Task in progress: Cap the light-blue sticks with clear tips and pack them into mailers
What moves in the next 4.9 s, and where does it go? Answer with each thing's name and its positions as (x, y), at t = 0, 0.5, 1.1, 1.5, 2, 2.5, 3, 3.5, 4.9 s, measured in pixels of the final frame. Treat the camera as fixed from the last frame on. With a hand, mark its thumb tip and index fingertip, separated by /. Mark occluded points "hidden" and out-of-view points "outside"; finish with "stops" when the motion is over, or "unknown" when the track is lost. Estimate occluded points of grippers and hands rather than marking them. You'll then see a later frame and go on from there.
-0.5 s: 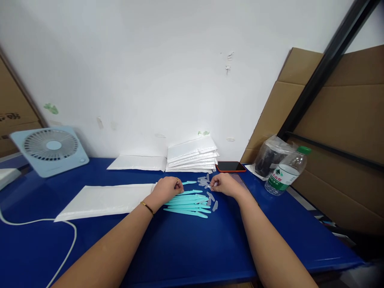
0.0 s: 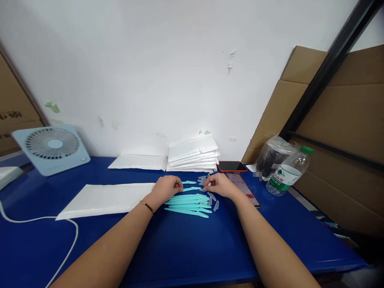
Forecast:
left hand: (182, 189)/(180, 191) (184, 188)/(182, 189) (183, 190)/(181, 190) (185, 192)/(184, 190) (186, 194)/(187, 193) (185, 193)/(190, 189) (188, 206)/(192, 202) (193, 209)/(194, 197) (186, 193)/(184, 194)
right hand: (205, 189)/(205, 189) (199, 188)/(199, 188) (210, 190)/(207, 189) (209, 189)/(207, 188) (207, 189)/(202, 189) (209, 190)/(205, 189) (214, 194)/(213, 191) (207, 193)/(205, 191) (211, 194)/(210, 192)

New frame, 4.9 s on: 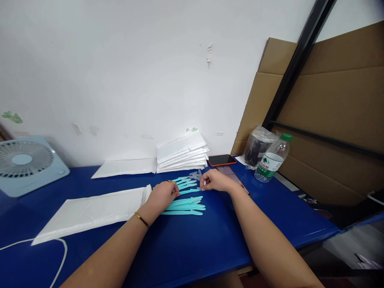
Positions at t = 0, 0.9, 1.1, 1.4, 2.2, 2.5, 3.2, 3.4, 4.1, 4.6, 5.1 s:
light-blue stick: hidden (187, 201) (185, 191) (177, 180) (176, 180) (175, 179) hidden hidden hidden hidden hidden
light-blue stick: hidden hidden hidden hidden hidden hidden (184, 201) (182, 187) (180, 179) hidden hidden
clear plastic tip: hidden (200, 174) (200, 173) (199, 170) (187, 172) hidden hidden hidden hidden hidden hidden
clear plastic tip: hidden hidden hidden hidden hidden hidden (203, 175) (204, 166) (189, 176) hidden hidden
left hand: (178, 193)/(177, 194) (185, 205)/(182, 202) (183, 195)/(179, 196) (175, 182)/(174, 189) (173, 186)/(171, 190) (172, 188)/(173, 186) (183, 202)/(180, 201) (181, 190)/(179, 190) (178, 182)/(176, 184) (181, 197)/(179, 195) (179, 186)/(177, 188)
right hand: (203, 191)/(202, 189) (202, 180)/(201, 180) (202, 175)/(202, 176) (200, 171)/(197, 169) (194, 175)/(185, 173) (202, 170)/(197, 168) (208, 180)/(204, 177) (204, 171)/(204, 167) (193, 170)/(192, 171) (202, 175)/(200, 175) (204, 166)/(204, 165)

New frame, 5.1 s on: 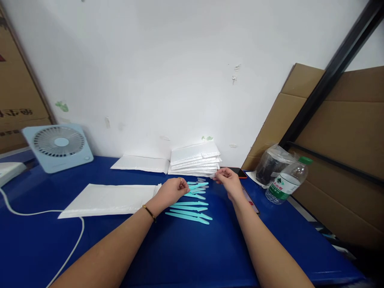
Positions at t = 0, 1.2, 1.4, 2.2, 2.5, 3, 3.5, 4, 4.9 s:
light-blue stick: hidden hidden hidden (187, 207) (190, 204) (190, 185) (191, 185) hidden hidden
light-blue stick: hidden hidden hidden hidden hidden (191, 213) (191, 213) (191, 213) (188, 183)
left hand: (190, 191)/(187, 192) (186, 203)/(185, 203) (185, 195)/(183, 196) (185, 196)/(183, 193) (184, 203)/(183, 203) (187, 186)/(187, 187) (185, 185)/(184, 186) (184, 189)/(184, 184) (184, 182)/(181, 186)
right hand: (216, 175)/(216, 174) (209, 188)/(211, 188) (212, 189)/(213, 189) (205, 183)/(205, 184) (204, 187)/(206, 187) (211, 183)/(210, 185) (209, 183)/(207, 185) (207, 181)/(205, 181) (207, 182)/(207, 179)

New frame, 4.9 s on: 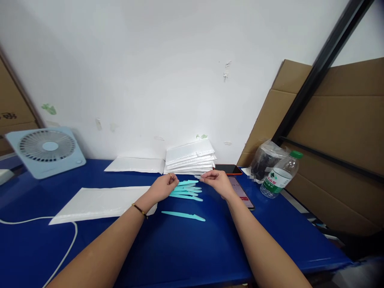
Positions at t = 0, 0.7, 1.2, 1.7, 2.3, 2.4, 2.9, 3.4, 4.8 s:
bunch of light-blue sticks: (186, 191) (186, 191) (186, 191) (186, 191) (186, 191) (186, 191) (198, 207) (200, 224) (197, 232)
light-blue stick: (184, 215) (184, 215) (184, 215) (184, 215) (188, 219) (190, 219) (192, 220) hidden hidden
clear plastic tip: hidden hidden (202, 178) (217, 205) (206, 220) (206, 221) hidden hidden hidden
left hand: (179, 181)/(176, 185) (180, 182)/(177, 186) (209, 223)/(223, 215) outside/(189, 265) (197, 255)/(196, 224) (197, 247)/(195, 218) (194, 225)/(193, 194) (196, 229)/(201, 210) (189, 235)/(193, 225)
right hand: (202, 180)/(202, 177) (198, 186)/(198, 183) (206, 179)/(203, 180) (223, 208)/(220, 209) (214, 222)/(207, 223) (214, 222)/(207, 223) (217, 221)/(212, 221) (201, 228)/(199, 203) (207, 240)/(200, 224)

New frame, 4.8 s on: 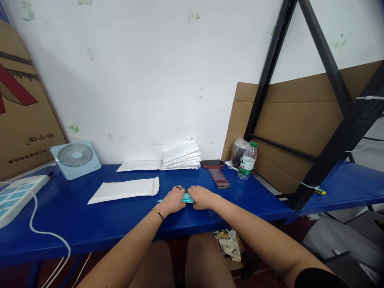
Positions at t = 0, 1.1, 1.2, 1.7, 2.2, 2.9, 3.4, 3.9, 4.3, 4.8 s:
white bubble mailer: (125, 190) (125, 190) (125, 190) (125, 190) (125, 190) (125, 190) (125, 190) (132, 189) (144, 188) (169, 188)
bunch of light-blue sticks: (187, 198) (192, 199) (192, 199) (201, 194) (205, 183) (189, 187) (191, 184) (199, 184) (205, 183) (199, 178)
left hand: (183, 203)/(185, 198) (202, 206)/(196, 204) (201, 210)/(198, 208) (207, 214)/(196, 217) (200, 211)/(193, 203) (202, 191)/(198, 180) (202, 186)/(200, 179) (134, 204)/(140, 176) (150, 196)/(154, 183) (177, 192)/(179, 182)
right hand: (195, 205)/(190, 197) (191, 189)/(180, 187) (185, 194)/(183, 196) (200, 204)/(193, 196) (195, 177)/(201, 180) (182, 188)/(182, 189) (186, 188)/(185, 186) unknown

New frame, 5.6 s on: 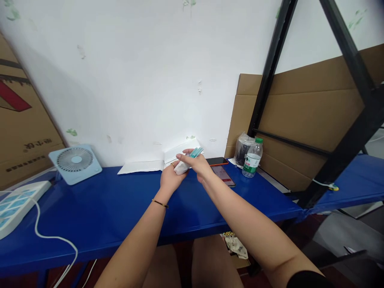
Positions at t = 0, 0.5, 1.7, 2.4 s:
white bubble mailer: (178, 170) (178, 170) (189, 199) (188, 196)
bunch of light-blue sticks: (194, 154) (183, 155) hidden hidden
left hand: (187, 171)/(184, 166) (187, 171)/(184, 166) (179, 231)/(184, 221) (185, 222)/(188, 218)
right hand: (179, 156)/(183, 153) (193, 164)/(192, 159) (200, 228)/(198, 228) (201, 217)/(198, 217)

